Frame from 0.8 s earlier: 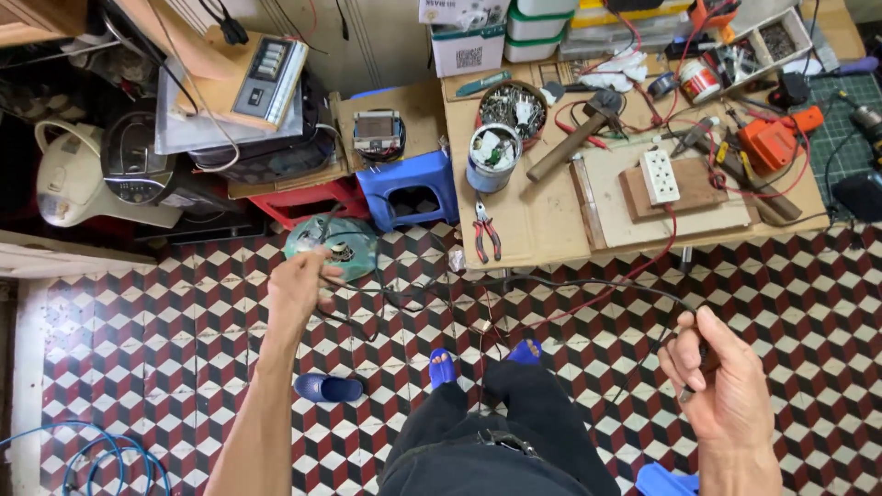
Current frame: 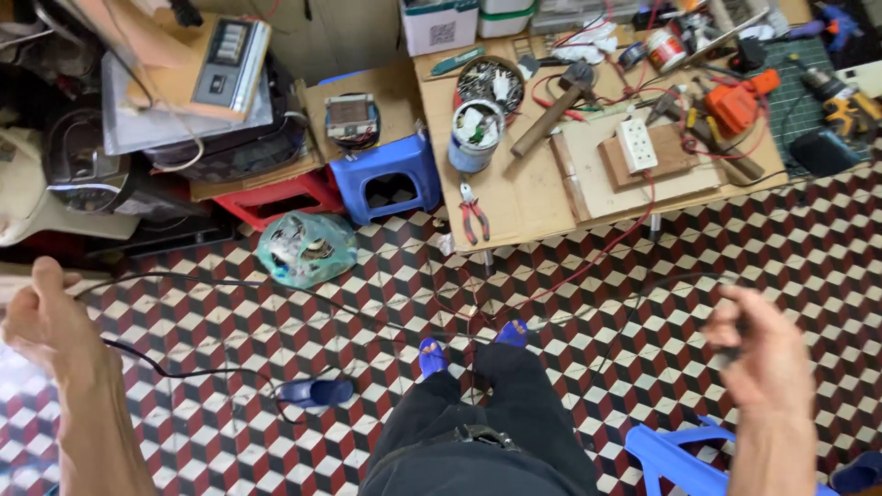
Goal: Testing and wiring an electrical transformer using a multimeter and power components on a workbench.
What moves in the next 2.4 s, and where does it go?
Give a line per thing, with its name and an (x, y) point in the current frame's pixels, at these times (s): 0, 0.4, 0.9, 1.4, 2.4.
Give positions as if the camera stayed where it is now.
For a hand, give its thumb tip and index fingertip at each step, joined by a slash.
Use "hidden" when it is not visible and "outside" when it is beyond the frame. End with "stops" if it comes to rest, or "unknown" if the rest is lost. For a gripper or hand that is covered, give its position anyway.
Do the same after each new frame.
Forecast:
black power cord with plug: (413, 328) (577, 341) (567, 339) (608, 306) (468, 301)
left hand: (53, 268)/(80, 284) (465, 324)/(474, 315) (545, 372)/(550, 365) (597, 312)/(597, 306) (462, 299)/(461, 283)
right hand: (734, 292)/(733, 299) (602, 320)/(585, 308) (598, 319)/(585, 309) (637, 329)/(631, 322) (705, 231)/(694, 233)

